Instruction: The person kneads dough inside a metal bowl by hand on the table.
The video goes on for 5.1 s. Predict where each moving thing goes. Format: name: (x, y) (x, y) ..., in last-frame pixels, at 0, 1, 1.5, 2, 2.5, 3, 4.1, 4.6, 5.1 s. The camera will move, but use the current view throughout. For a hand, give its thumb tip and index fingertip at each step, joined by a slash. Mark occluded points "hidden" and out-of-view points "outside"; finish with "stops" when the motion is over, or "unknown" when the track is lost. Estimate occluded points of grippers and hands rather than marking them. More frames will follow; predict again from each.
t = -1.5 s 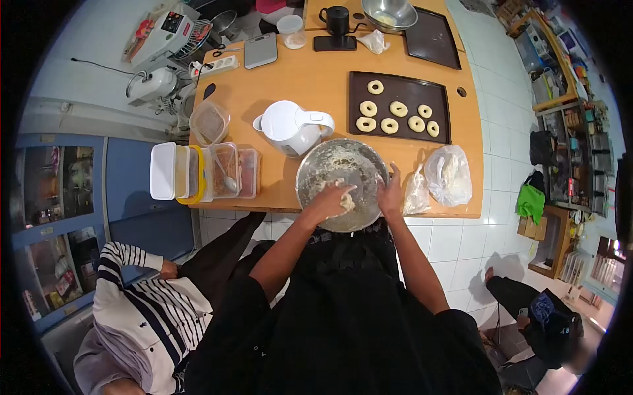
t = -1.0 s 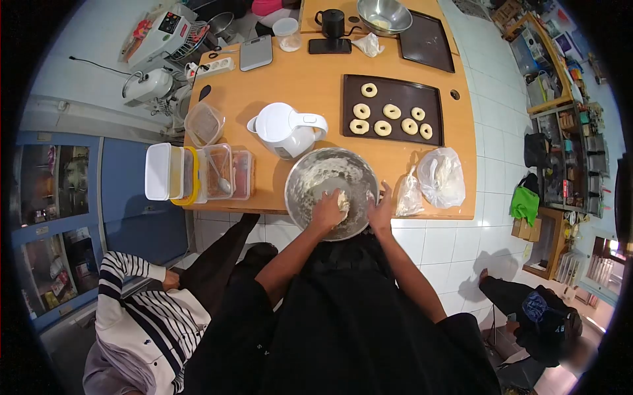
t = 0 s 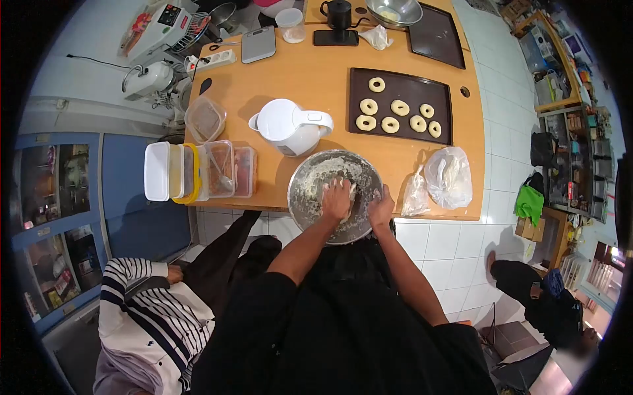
lump of dough: (342, 194) (337, 219) (337, 222) (341, 208) (338, 186) (346, 209) (338, 186) (346, 200) (341, 218)
left hand: (350, 198)/(345, 185) (338, 229)/(343, 211) (337, 228)/(341, 213) (343, 213)/(339, 200) (346, 183)/(336, 172) (356, 216)/(351, 192) (348, 184)/(343, 172) (354, 202)/(349, 189) (343, 232)/(347, 214)

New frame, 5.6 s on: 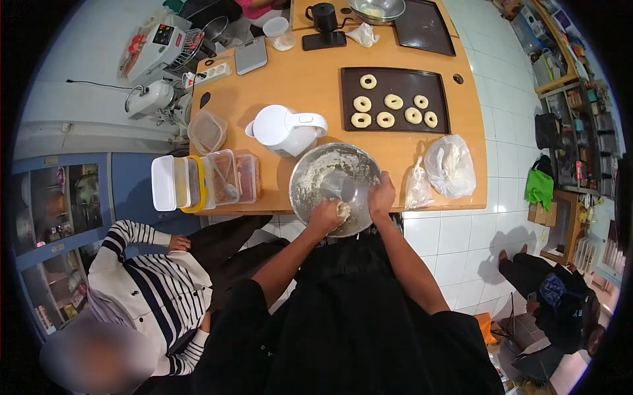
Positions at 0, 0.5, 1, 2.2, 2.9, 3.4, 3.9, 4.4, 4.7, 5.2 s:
lump of dough: (340, 209) (342, 209) (341, 185) (343, 211) (334, 207) (333, 198) (333, 207) (352, 202) (350, 200) (344, 182)
left hand: (344, 215)/(341, 202) (349, 216)/(344, 196) (349, 181)/(335, 168) (347, 214)/(349, 204) (334, 213)/(338, 196) (333, 205)/(332, 186) (339, 218)/(336, 199) (355, 207)/(350, 193) (358, 202)/(352, 191) (351, 177)/(341, 167)

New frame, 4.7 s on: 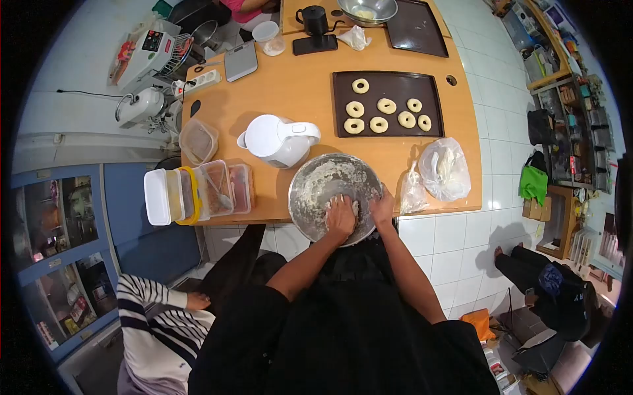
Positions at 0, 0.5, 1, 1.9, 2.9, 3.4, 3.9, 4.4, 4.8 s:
lump of dough: (345, 207) (338, 189) (345, 212) (322, 212) (332, 194) (329, 209) (329, 210) (332, 227) (331, 220)
left hand: (354, 209)/(347, 198) (345, 184)/(335, 175) (357, 216)/(349, 201) (324, 217)/(319, 197) (339, 196)/(333, 180) (342, 216)/(338, 195) (329, 212)/(332, 195) (331, 239)/(334, 221) (334, 227)/(330, 215)

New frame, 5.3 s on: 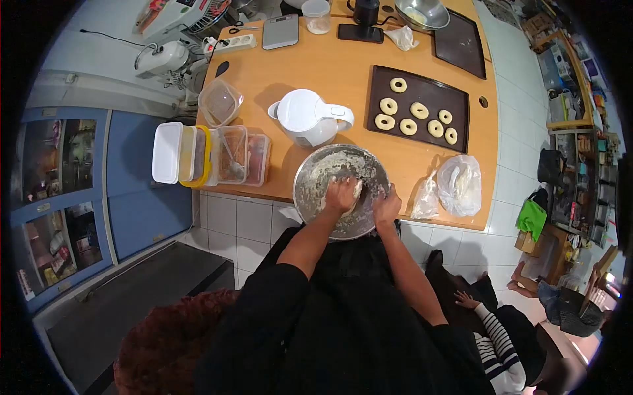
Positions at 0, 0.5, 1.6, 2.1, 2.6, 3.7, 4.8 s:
lump of dough: (347, 191) (345, 186) (342, 216) (336, 215) (344, 208) (351, 196) (358, 207)
left hand: (355, 196)/(353, 181) (357, 192)/(351, 171) (341, 226)/(344, 212) (337, 221)/(337, 208) (344, 217)/(346, 200) (358, 204)/(350, 178) (361, 213)/(367, 202)

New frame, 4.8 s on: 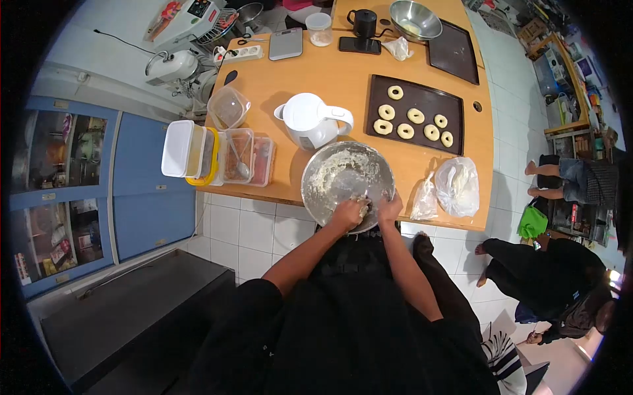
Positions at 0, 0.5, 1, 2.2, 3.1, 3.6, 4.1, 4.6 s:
lump of dough: (359, 207) (340, 208) (347, 207) (352, 196) (350, 212) (342, 190) (348, 196) (350, 178)
left hand: (362, 213)/(367, 203) (343, 214)/(344, 200) (348, 215)/(347, 198) (361, 200)/(355, 180) (352, 221)/(355, 207) (342, 195)/(344, 181) (359, 203)/(352, 184) (359, 183)/(353, 162)

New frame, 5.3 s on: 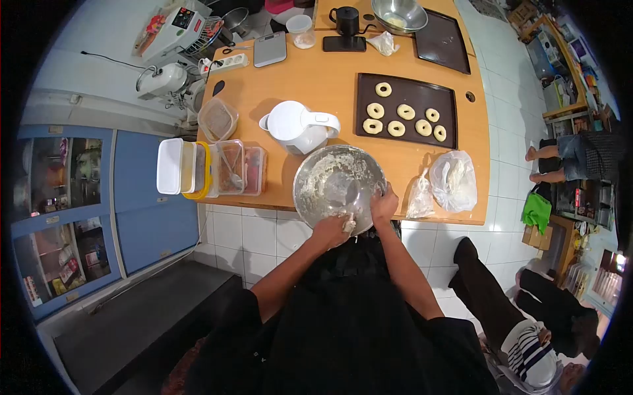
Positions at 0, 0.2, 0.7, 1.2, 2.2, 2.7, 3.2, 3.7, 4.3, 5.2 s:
large floury metal mixing bowl: (339, 191) (338, 191) (338, 189) (342, 197) (341, 198) (339, 203) (352, 196) (350, 191) stops
lump of dough: (347, 225) (345, 216) (354, 207) (356, 217) (344, 216) (345, 199) (359, 195) (356, 217) (351, 221) (353, 189)
left hand: (350, 231)/(348, 216) (346, 224)/(346, 205) (355, 212)/(355, 196) (356, 225)/(361, 210) (350, 222)/(344, 210) (351, 198)/(346, 187) (371, 200)/(362, 178) (356, 223)/(356, 206) (353, 227)/(355, 217) (364, 196)/(363, 175)
right hand: (376, 190)/(383, 185) (375, 190)/(381, 183) (373, 200)/(380, 188) (380, 205)/(383, 192) (377, 208)/(382, 194) (377, 212)/(384, 201) (388, 212)/(394, 204) (386, 207)/(393, 196) (384, 205)/(388, 195) (388, 197)/(392, 189)

